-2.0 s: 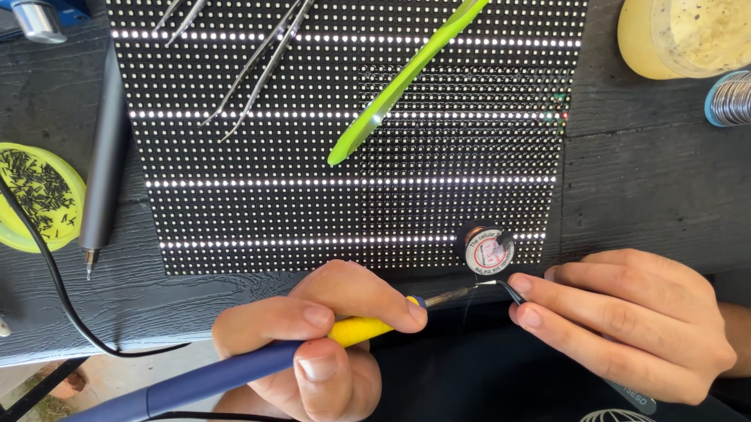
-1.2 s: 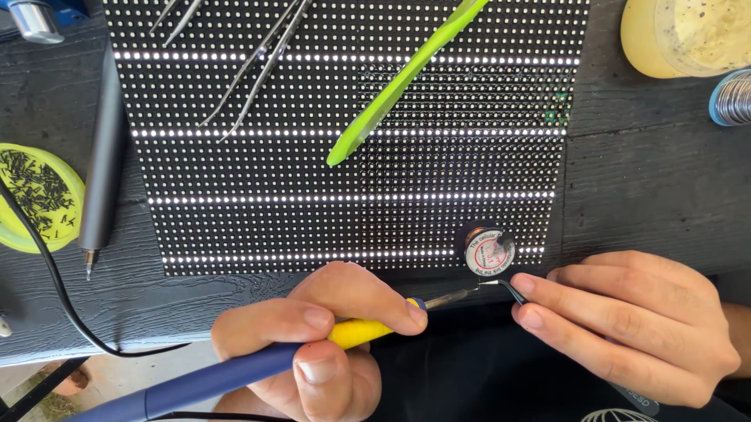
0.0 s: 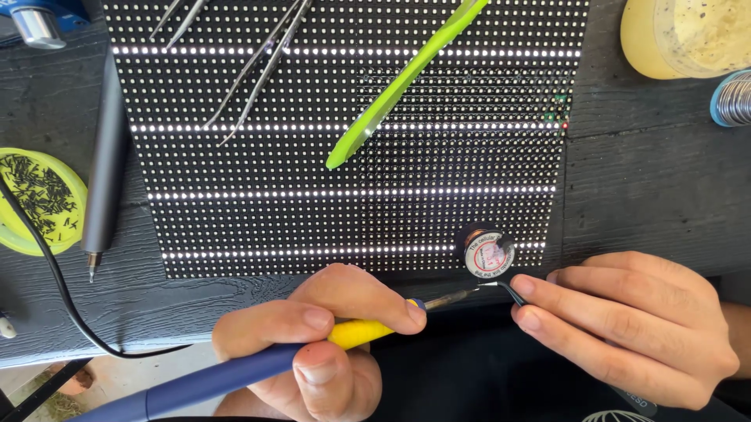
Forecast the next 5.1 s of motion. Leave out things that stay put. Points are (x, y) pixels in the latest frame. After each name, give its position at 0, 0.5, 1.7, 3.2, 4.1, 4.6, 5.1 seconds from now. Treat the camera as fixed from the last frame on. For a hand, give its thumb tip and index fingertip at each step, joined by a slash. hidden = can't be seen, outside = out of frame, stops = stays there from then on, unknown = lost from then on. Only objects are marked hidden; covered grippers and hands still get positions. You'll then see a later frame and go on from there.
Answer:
blue and yellow soldering iron: (347, 334) (343, 343) hidden hidden (441, 257) (429, 239) (429, 237)
black tweezers: (516, 295) (517, 299) outside outside outside (726, 51) (698, 54)
small dark cylinder with round white label: (487, 253) (487, 253) (487, 253) (487, 253) (487, 253) (487, 253) (540, 94)
right hand: (541, 318)/(528, 307) (543, 323)/(530, 312) outside (750, 147)/outside (740, 112)/(693, 71) (640, 109)/(640, 70) (619, 103)/(627, 70)

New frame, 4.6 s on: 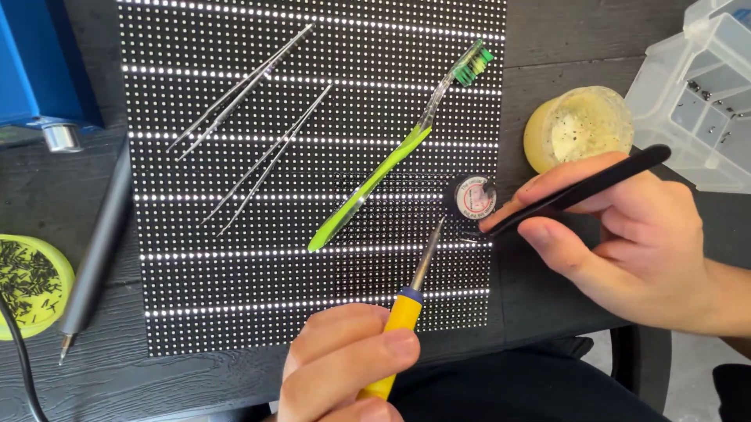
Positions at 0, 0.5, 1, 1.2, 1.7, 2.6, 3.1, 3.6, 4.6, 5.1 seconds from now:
blue and yellow soldering iron: (399, 326) (399, 324) (403, 320) (411, 318) (441, 304) (464, 302) (463, 305) (467, 305) (472, 297) (468, 306)
black tweezers: (575, 192) (563, 189) (571, 183) (589, 168) (615, 188) (584, 184) (583, 188) (584, 185) (586, 186) (591, 182)
small dark cylinder with round white label: (473, 197) (475, 198) (472, 184) (473, 179) (475, 200) stops
left hand: (375, 405)/(389, 393) (374, 415)/(384, 395) (379, 405)/(392, 390) (386, 396)/(410, 350) (442, 364)/(457, 317) (474, 326)/(483, 306) (470, 328)/(483, 310) (474, 334)/(487, 308) (483, 321)/(493, 298) unknown
right hand: (533, 224)/(531, 197) (522, 216)/(525, 194) (533, 202)/(535, 184) (546, 189)/(554, 170) (571, 202)/(577, 181) (551, 198)/(548, 183) (549, 206)/(544, 186) (549, 209)/(544, 182) (550, 207)/(546, 181) (553, 206)/(549, 177)

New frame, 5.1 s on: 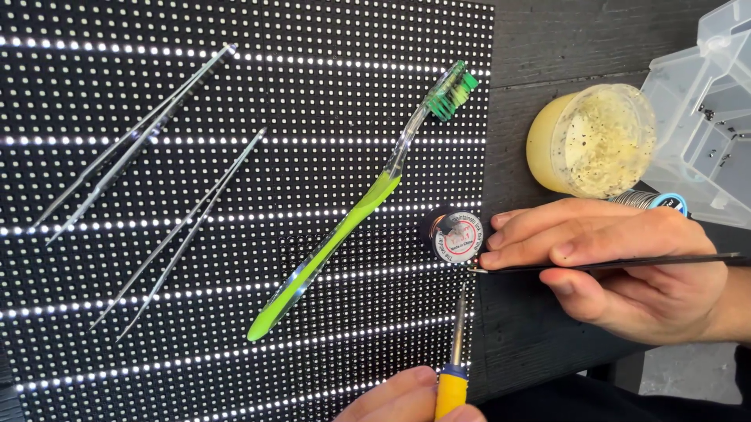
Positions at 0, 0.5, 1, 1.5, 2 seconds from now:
blue and yellow soldering iron: (450, 396) (447, 405) (400, 346) (422, 312) (427, 309)
black tweezers: (610, 264) (619, 261) (623, 278) stops
right hand: (558, 283)/(556, 253) (569, 280)/(561, 259) (586, 299)/(580, 284) stops

